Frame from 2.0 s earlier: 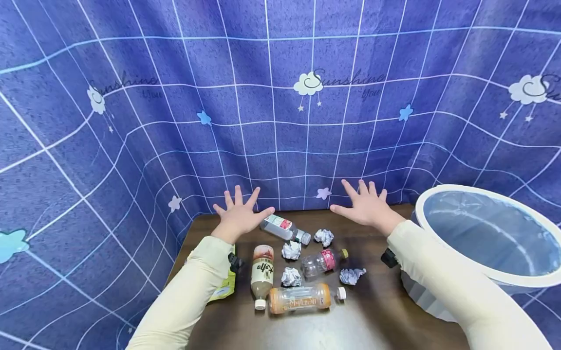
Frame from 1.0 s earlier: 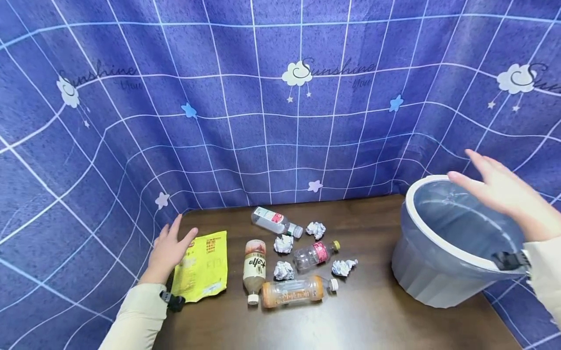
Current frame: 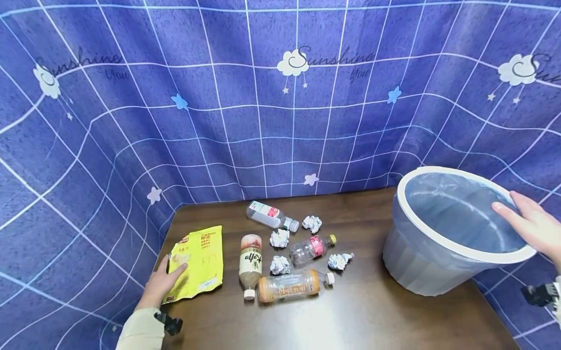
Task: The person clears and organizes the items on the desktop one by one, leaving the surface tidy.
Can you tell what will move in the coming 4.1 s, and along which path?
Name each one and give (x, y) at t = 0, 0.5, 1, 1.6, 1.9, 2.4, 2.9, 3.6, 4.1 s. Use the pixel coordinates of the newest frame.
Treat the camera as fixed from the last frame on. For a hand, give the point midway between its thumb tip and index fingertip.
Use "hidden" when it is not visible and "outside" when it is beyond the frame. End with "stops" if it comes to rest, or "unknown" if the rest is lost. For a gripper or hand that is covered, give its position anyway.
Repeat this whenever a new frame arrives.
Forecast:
yellow snack bag: (195, 262) (197, 260) (200, 258) (197, 233) (199, 217) (211, 193) (231, 183) (260, 166) (291, 151)
gray trash bin with white rim: (452, 230) (414, 215) (405, 213) stops
left hand: (170, 258) (175, 264) (179, 267) (171, 236) (172, 220) (185, 196) (203, 187) (231, 172) (261, 159)
right hand: (502, 198) (457, 183) (445, 179) (440, 176) stops

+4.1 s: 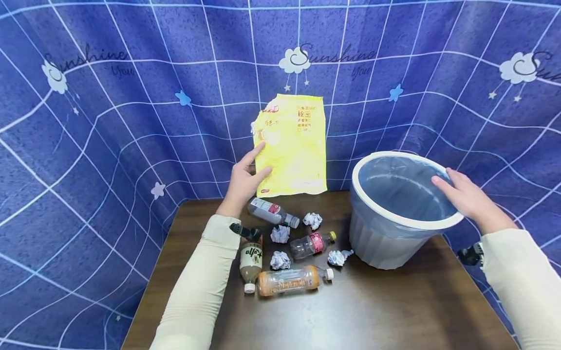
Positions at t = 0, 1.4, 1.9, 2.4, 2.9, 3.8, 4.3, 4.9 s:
yellow snack bag: (291, 147) (393, 135) (391, 152) (398, 179) stops
left hand: (262, 155) (363, 146) (373, 159) (356, 159) (325, 160) (251, 198) (242, 225) (245, 240)

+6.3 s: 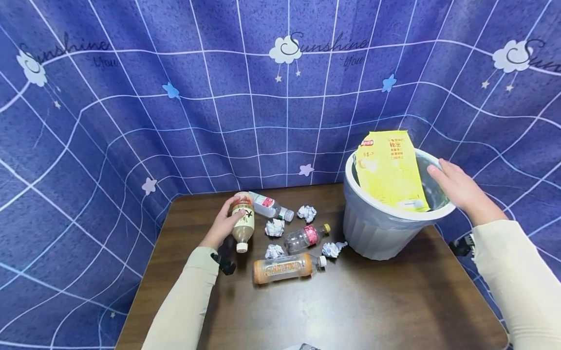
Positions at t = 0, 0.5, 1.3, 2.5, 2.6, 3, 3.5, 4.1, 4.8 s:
beige coffee bottle with white cap: (243, 219) (253, 204) (275, 181) (332, 154) (338, 155) (362, 155) hidden hidden hidden
left hand: (236, 204) (246, 191) (264, 167) (321, 137) (328, 137) (353, 136) (349, 126) (306, 133) (270, 168)

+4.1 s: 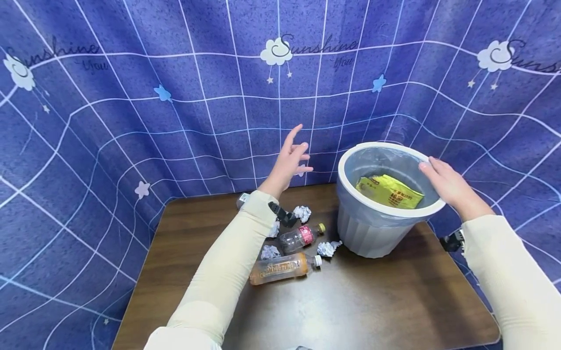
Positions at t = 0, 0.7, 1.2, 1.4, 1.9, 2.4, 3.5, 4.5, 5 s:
clear bottle with red and white label: (243, 200) (243, 200) (243, 200) (263, 206) (262, 204) (256, 208) (240, 203) (263, 183) (276, 173)
left hand: (298, 133) (264, 169) (250, 187) (248, 194) (253, 195) (251, 203) (237, 190) (262, 169) (275, 157)

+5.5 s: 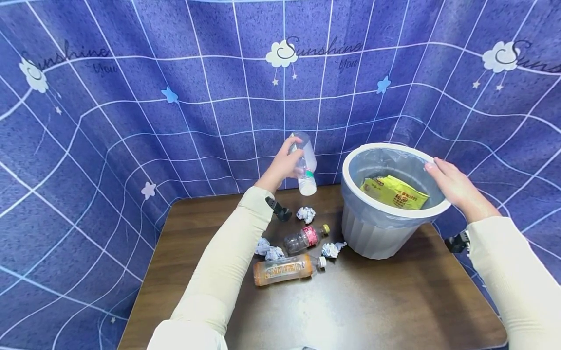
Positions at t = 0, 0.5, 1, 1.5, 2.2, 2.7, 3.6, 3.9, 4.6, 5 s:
clear bottle with red and white label: (304, 162) (330, 155) (364, 151) hidden hidden hidden hidden hidden hidden hidden
small cola bottle with yellow cap: (304, 239) (304, 239) (304, 239) (304, 239) (304, 239) (304, 239) (306, 236) (306, 229) (306, 204) (303, 193)
left hand: (297, 146) (325, 137) (356, 129) (348, 128) (300, 169) (298, 209) (297, 237) (296, 229) (294, 203) (291, 191)

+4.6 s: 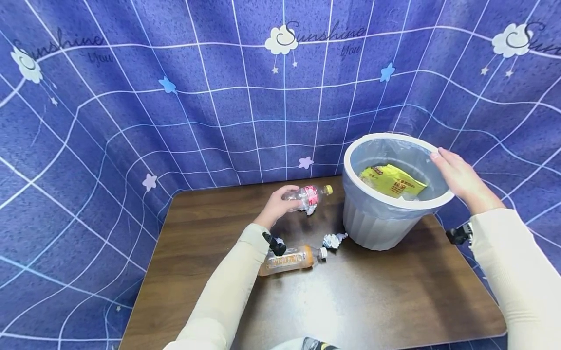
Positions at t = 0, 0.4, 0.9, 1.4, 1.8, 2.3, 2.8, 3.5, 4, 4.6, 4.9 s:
small cola bottle with yellow cap: (307, 196) (304, 186) (303, 165) (308, 150) (322, 144) (346, 138) (369, 146) hidden hidden hidden hidden
left hand: (294, 196) (292, 183) (290, 165) (294, 148) (307, 141) (329, 135) (346, 130) (320, 140) (276, 182) (255, 234) (258, 247)

